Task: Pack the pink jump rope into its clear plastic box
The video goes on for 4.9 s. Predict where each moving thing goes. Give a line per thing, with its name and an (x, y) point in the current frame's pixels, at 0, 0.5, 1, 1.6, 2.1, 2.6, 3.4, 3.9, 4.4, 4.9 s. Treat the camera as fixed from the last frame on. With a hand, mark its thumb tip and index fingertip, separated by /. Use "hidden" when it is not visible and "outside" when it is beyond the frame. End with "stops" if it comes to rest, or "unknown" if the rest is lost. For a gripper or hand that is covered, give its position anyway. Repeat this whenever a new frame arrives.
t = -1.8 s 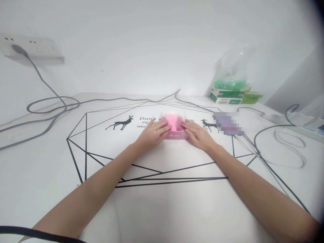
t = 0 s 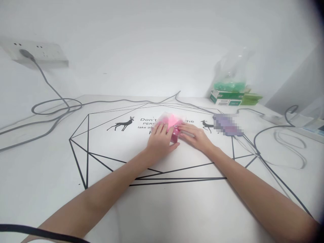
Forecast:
left hand: (177, 142)/(173, 129) (169, 140)/(174, 130) (151, 137)/(163, 131) (168, 137)/(171, 131) (168, 138)/(171, 128) (168, 138)/(171, 127) (168, 138)/(171, 127) (168, 138)/(171, 127) (168, 137)/(174, 124) (174, 139)/(175, 124)
right hand: (181, 136)/(176, 129) (184, 134)/(177, 131) (183, 134)/(177, 130) (183, 134)/(176, 126) (183, 133)/(177, 123) (182, 137)/(177, 125) (188, 131)/(182, 125) (185, 133)/(177, 122) (182, 138)/(173, 130) (190, 131)/(183, 125)

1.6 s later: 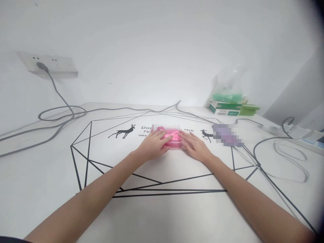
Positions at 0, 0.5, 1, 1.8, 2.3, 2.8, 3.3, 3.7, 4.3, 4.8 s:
left hand: (168, 146)/(171, 139) (168, 146)/(171, 136) (168, 146)/(171, 136) (168, 147)/(171, 136) (168, 147)/(171, 136) (168, 146)/(174, 133) (174, 148)/(175, 133) (187, 147)/(181, 134) (181, 146)/(183, 133) (178, 146)/(182, 135)
right hand: (182, 143)/(176, 135) (182, 142)/(177, 132) (182, 146)/(177, 134) (188, 140)/(182, 134) (185, 142)/(177, 131) (182, 147)/(173, 139) (190, 140)/(183, 135) (187, 142)/(183, 137) (185, 144)/(179, 134) (185, 136)/(180, 129)

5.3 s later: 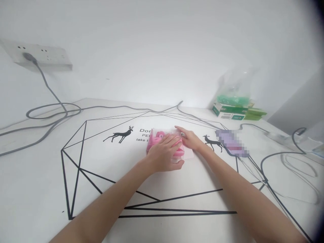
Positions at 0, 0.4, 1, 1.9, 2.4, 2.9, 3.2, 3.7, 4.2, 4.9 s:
left hand: (182, 159)/(184, 143) (183, 159)/(184, 143) (183, 158)/(185, 143) (182, 159)/(185, 145) (182, 159)/(187, 144) (185, 163)/(187, 169) (192, 175)/(190, 171) (198, 181)/(196, 166) (200, 185)/(197, 167) (200, 185)/(197, 166)
right hand: (182, 138)/(174, 127) (184, 140)/(179, 127) (181, 155)/(175, 140) (178, 155)/(173, 149) (176, 155)/(174, 150) (177, 152)/(171, 145) (178, 154)/(172, 141) (177, 155)/(170, 144) (177, 154)/(172, 145) (180, 155)/(177, 150)

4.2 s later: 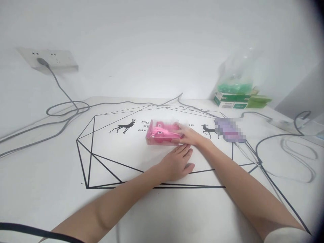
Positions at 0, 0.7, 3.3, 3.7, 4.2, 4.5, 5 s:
pink jump rope: (166, 132) (166, 132) (175, 133) (174, 133) (176, 133) (179, 132) (184, 131)
right hand: (174, 141)/(169, 134) (176, 142)/(174, 138) (181, 142)/(180, 140) (178, 141)/(171, 128) (180, 141)/(175, 133) unknown

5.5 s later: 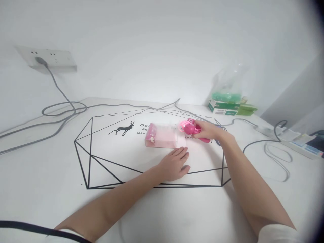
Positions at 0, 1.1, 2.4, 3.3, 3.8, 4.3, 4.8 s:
pink jump rope: (193, 130) (176, 124) (169, 126) (172, 125) (172, 125) (169, 124) (170, 127)
left hand: (189, 167)/(190, 155) (178, 128)/(170, 110) (169, 124)/(165, 110) (154, 108)/(161, 106) (165, 114)/(168, 109) (163, 115)/(162, 108) (166, 117)/(166, 111)
right hand: (193, 136)/(193, 130) (176, 138)/(177, 124) (171, 137)/(166, 132) (169, 137)/(167, 130) (169, 135)/(167, 130) (171, 136)/(166, 131) (175, 143)/(168, 137)

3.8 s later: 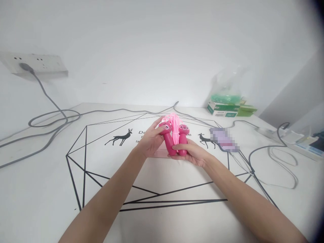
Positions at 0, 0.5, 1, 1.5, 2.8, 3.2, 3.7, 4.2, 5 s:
pink jump rope: (174, 135) (171, 135) (173, 138) (175, 138) (176, 139) (172, 141) (170, 143) (169, 137) (175, 137)
left hand: (167, 125)/(170, 117) (165, 125)/(162, 117) (168, 128)/(167, 119) (172, 132)/(169, 118) (173, 132)/(166, 118) (166, 127)/(163, 114) (167, 135)/(170, 125) (163, 130)/(164, 123) unknown
right hand: (172, 148)/(170, 141) (175, 148)/(168, 142) (179, 156)/(171, 148) (175, 150)/(170, 145) (174, 153)/(169, 143) (175, 158)/(169, 150) (174, 162)/(170, 155) (176, 146)/(173, 138) (187, 128)/(184, 130)

